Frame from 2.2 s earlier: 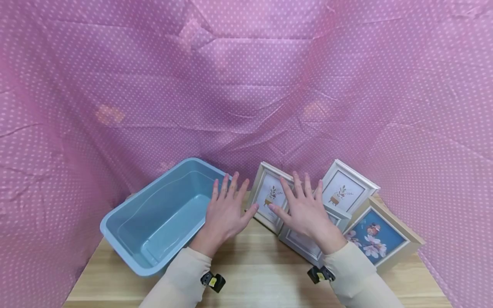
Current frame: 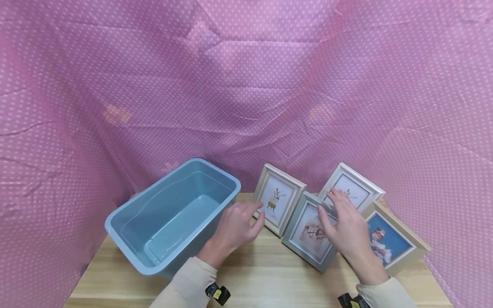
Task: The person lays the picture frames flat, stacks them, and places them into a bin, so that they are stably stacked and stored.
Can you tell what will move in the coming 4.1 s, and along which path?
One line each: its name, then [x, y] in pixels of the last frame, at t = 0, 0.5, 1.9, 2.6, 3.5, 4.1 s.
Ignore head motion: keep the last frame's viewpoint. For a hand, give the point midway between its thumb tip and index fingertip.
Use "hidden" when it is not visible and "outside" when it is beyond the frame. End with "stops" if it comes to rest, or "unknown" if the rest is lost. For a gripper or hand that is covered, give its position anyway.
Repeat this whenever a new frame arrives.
left hand: [260, 209] [262, 216] [268, 229] [269, 230] [281, 237] [285, 241]
right hand: [319, 201] [331, 203] [347, 217] stops

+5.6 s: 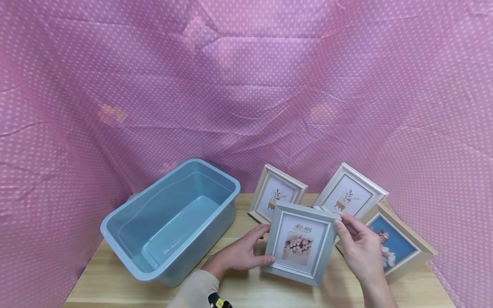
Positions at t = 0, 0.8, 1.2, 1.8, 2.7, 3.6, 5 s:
gray-green picture frame with pink flower print: [299, 245] [296, 242] [295, 241] [291, 241] [289, 241] [284, 240] [282, 239]
left hand: [273, 240] [263, 258] [261, 261] [258, 259] [250, 252] [241, 243] [236, 233]
right hand: [332, 215] [330, 215] [327, 214] [323, 214] [326, 219] [323, 226] [323, 241]

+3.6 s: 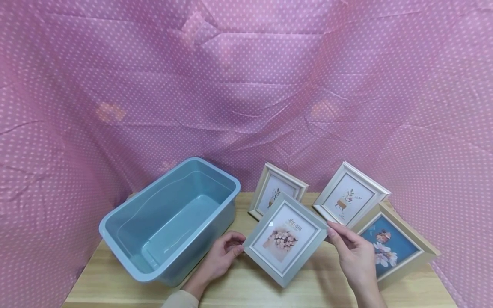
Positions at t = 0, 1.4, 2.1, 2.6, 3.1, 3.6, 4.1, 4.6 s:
gray-green picture frame with pink flower print: [284, 240] [282, 239] [282, 239] [281, 241] [282, 244] [282, 246] [282, 248] [281, 250]
left hand: [241, 243] [236, 232] [235, 228] [235, 226] [237, 226] [238, 226] [241, 227] [241, 229]
right hand: [324, 226] [324, 241] [325, 246] [326, 253] [326, 257] [325, 262] [324, 266] [321, 270]

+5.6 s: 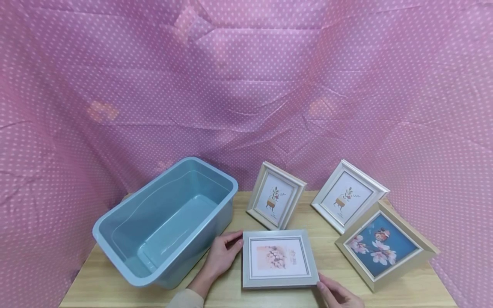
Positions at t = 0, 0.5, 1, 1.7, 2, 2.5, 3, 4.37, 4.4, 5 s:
right hand: [315, 276] [311, 279] [310, 281] [309, 282] [309, 282] [309, 282] [309, 277] [312, 235] [312, 234] [308, 222]

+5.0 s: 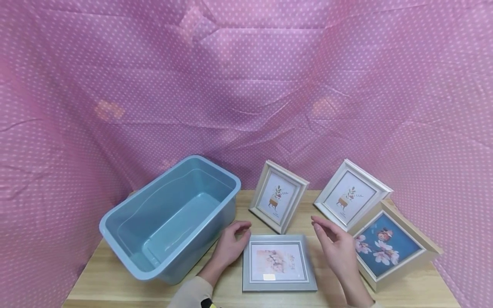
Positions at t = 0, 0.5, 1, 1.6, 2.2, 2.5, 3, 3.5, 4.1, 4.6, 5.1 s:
cream picture frame with deer print: [277, 196] [277, 196] [277, 196] [277, 196] [277, 196] [277, 196] [277, 196] [278, 196] [283, 194] [287, 191] [286, 195]
right hand: [310, 221] [310, 213] [310, 205] [309, 200] [305, 194] [302, 192] [299, 193] [296, 195] [303, 191] [309, 186] [310, 186]

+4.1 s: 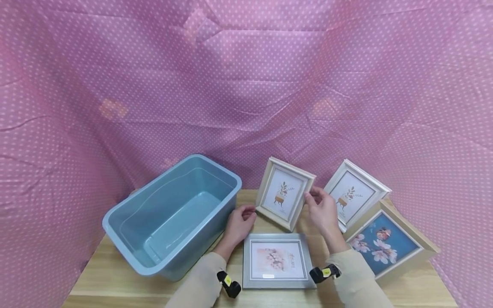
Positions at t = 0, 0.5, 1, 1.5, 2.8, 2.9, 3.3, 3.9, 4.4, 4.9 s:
cream picture frame with deer print: [283, 193] [287, 190] [287, 195] [286, 199] [282, 206] stops
left hand: [251, 209] [252, 206] [255, 204] [255, 206] [252, 206] [252, 208] [254, 222] [252, 226] stops

